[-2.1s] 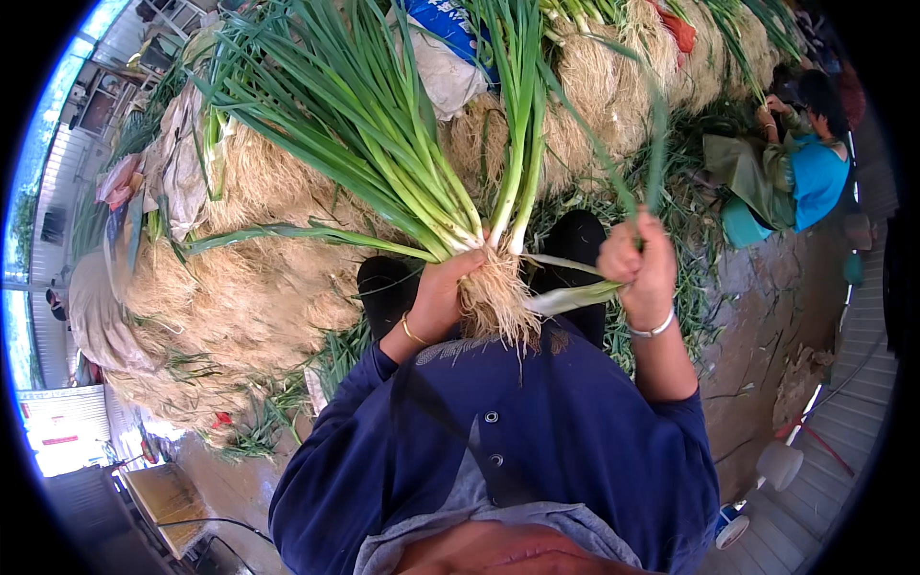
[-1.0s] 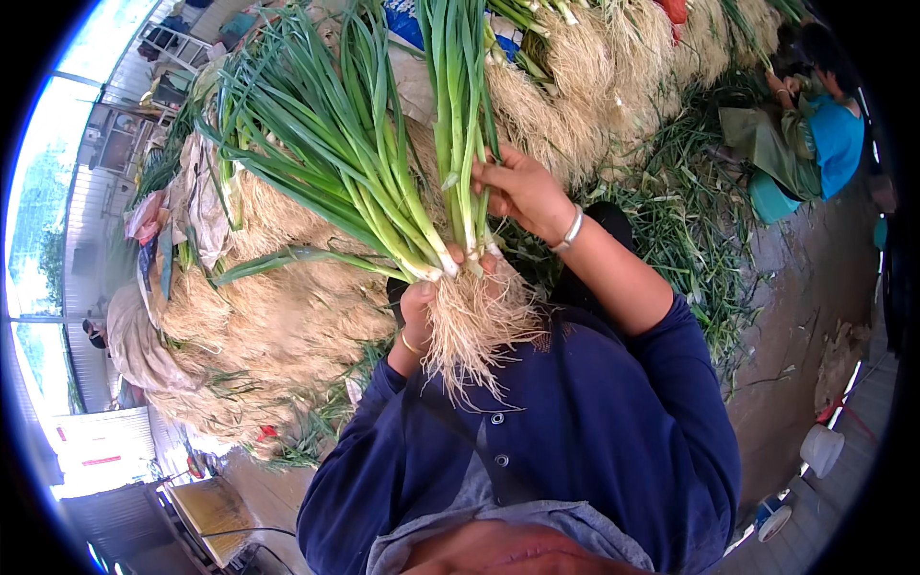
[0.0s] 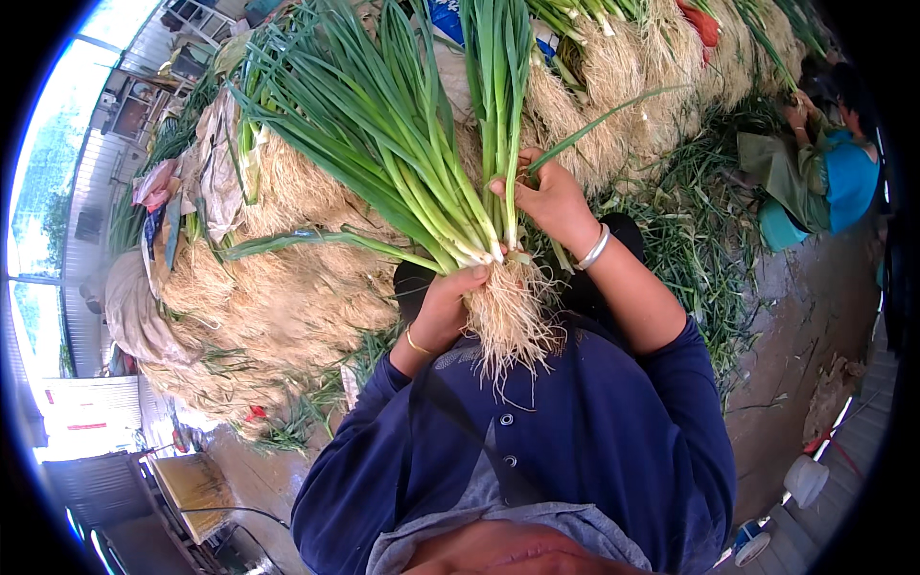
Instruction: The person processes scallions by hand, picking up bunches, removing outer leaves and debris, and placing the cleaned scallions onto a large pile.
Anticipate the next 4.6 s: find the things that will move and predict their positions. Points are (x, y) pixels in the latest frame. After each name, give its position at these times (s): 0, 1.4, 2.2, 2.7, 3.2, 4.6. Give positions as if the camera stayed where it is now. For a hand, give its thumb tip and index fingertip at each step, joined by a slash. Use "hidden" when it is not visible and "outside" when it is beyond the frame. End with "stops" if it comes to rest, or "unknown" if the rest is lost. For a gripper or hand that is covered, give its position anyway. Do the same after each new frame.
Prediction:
large bunch of scallions: (438, 180) (451, 179) (450, 188) (458, 191) (435, 191) (375, 165)
left hand: (481, 268)/(505, 249) (473, 271)/(502, 252) (476, 270)/(506, 250) (474, 267)/(506, 231) (413, 276)/(499, 239) (395, 274)/(441, 216)
right hand: (499, 183)/(506, 170) (538, 156)/(533, 147) (494, 175)/(483, 173) (580, 239)/(564, 248) (693, 220)/(667, 218) (528, 146)/(532, 115)

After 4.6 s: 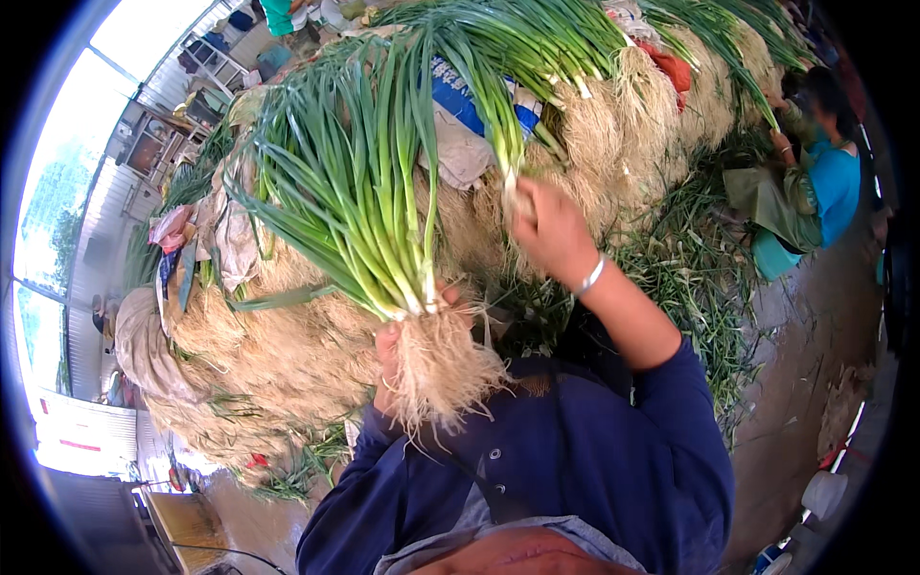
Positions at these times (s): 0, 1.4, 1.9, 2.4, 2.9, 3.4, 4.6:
large bunch of scallions: (381, 230) (424, 245) (385, 245) (390, 239) (412, 239) (396, 226) (426, 232)
left hand: (398, 326)/(438, 277) (419, 325)/(467, 291) (365, 327)/(429, 304) (368, 323)/(439, 302) (391, 319)/(465, 294) (412, 319)/(464, 260) (435, 309)/(483, 276)
right hand: (515, 212)/(518, 183) (534, 290)/(541, 288) (501, 317)/(498, 318) (539, 231)/(536, 200) (556, 309)/(553, 305) (591, 152)/(599, 121) (517, 262)/(509, 255)

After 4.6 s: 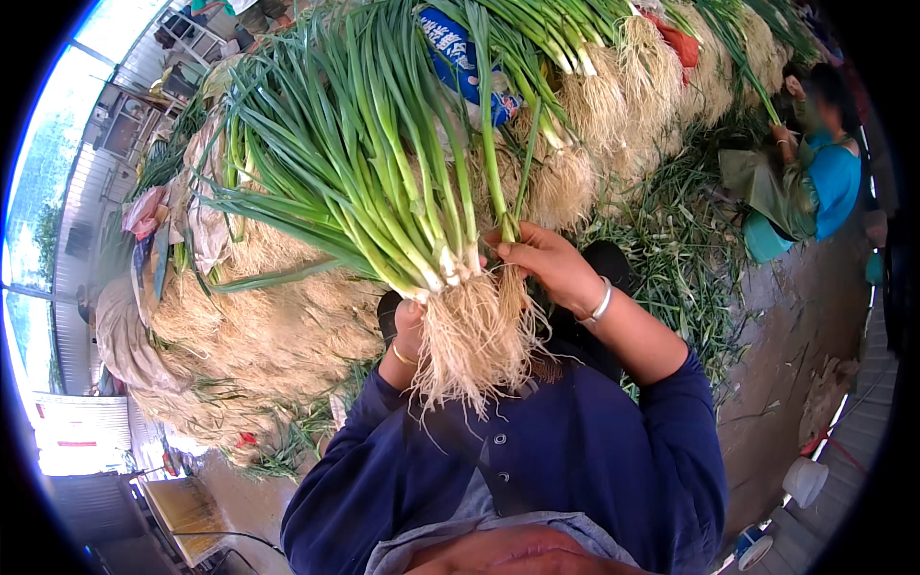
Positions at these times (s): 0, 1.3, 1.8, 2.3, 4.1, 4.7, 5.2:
large bunch of scallions: (402, 208) (399, 222) (410, 203) (408, 213) (357, 235) (349, 314) (370, 441)
left hand: (414, 295)/(466, 254) (408, 320)/(463, 269) (422, 304)/(461, 274) (432, 310)/(492, 275) (350, 335)/(403, 289) (346, 422)/(366, 413) (391, 499)/(396, 497)
right hand: (504, 241)/(495, 232) (614, 295)/(612, 296) (494, 284)/(478, 263) (621, 286)/(618, 273) (692, 288)/(694, 289) (408, 239)/(381, 234) (352, 327)/(367, 329)

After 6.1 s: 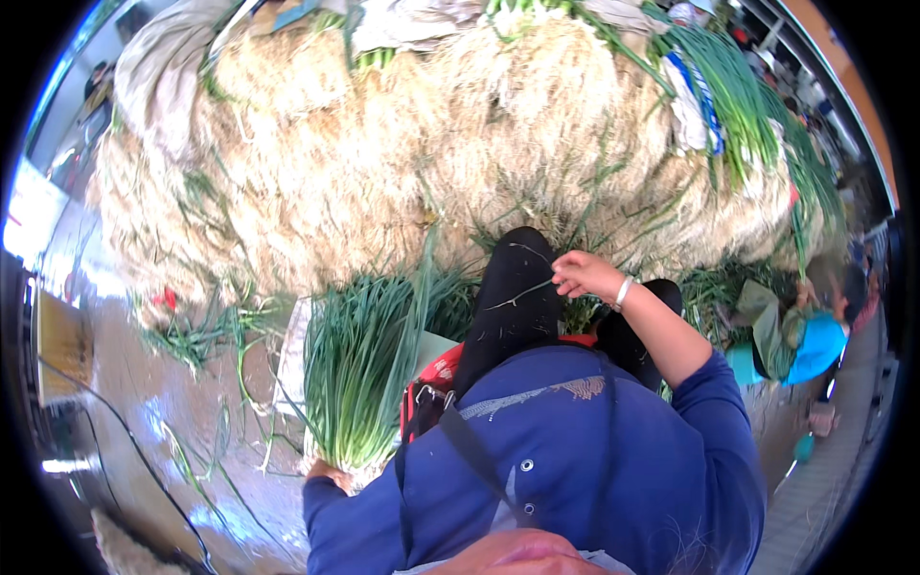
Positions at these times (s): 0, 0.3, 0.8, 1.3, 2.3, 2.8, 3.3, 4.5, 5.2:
small bunch of scallions: hidden hidden (756, 148) (712, 181) (710, 113) (680, 178) (678, 184) (672, 175) (679, 178)
left hand: (342, 476)/(334, 470) (386, 412)/(384, 409) (486, 245)/(478, 223) (702, 239)/(699, 236) (732, 178)/(728, 170) (691, 252)/(682, 239) (676, 244)/(675, 240) (670, 241)/(664, 237) (691, 229)/(691, 236)
right hand: (557, 268)/(555, 269) (570, 284)/(567, 283) (750, 198)/(769, 194) (674, 274)/(674, 253) (775, 94)/(746, 91) (689, 197)/(692, 202) (703, 198)/(692, 189) (660, 219)/(651, 212) (687, 317)/(678, 319)

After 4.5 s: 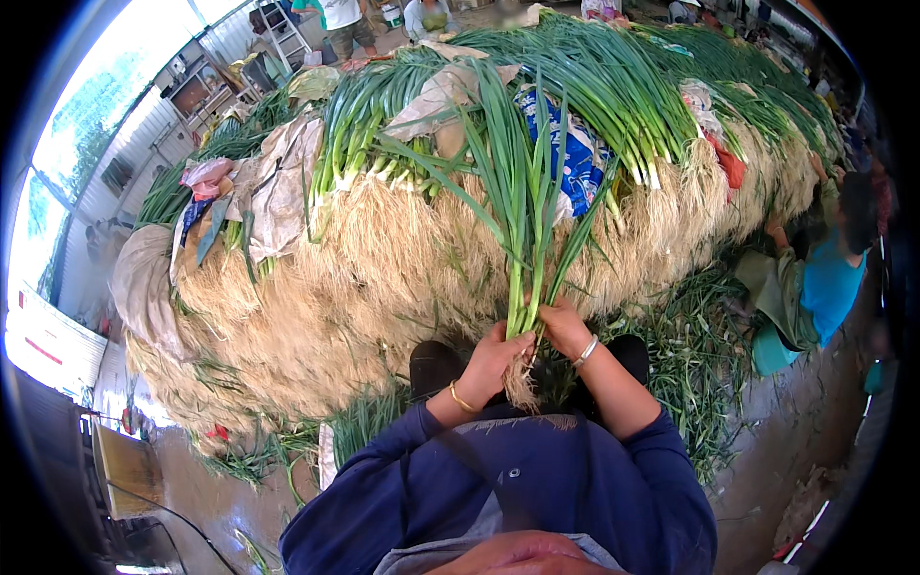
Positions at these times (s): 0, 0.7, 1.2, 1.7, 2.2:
small bunch of scallions: (526, 252) (524, 260) (539, 275) (522, 254) (536, 262)
left hand: (530, 333)/(531, 326) (545, 315)/(552, 319) (543, 333)/(565, 331) (506, 315)/(515, 322) (545, 349)/(545, 321)
right hand: (532, 302)/(523, 297) (611, 376)/(604, 379) (614, 333)/(608, 318) (558, 340)/(557, 349) (576, 297)/(582, 279)

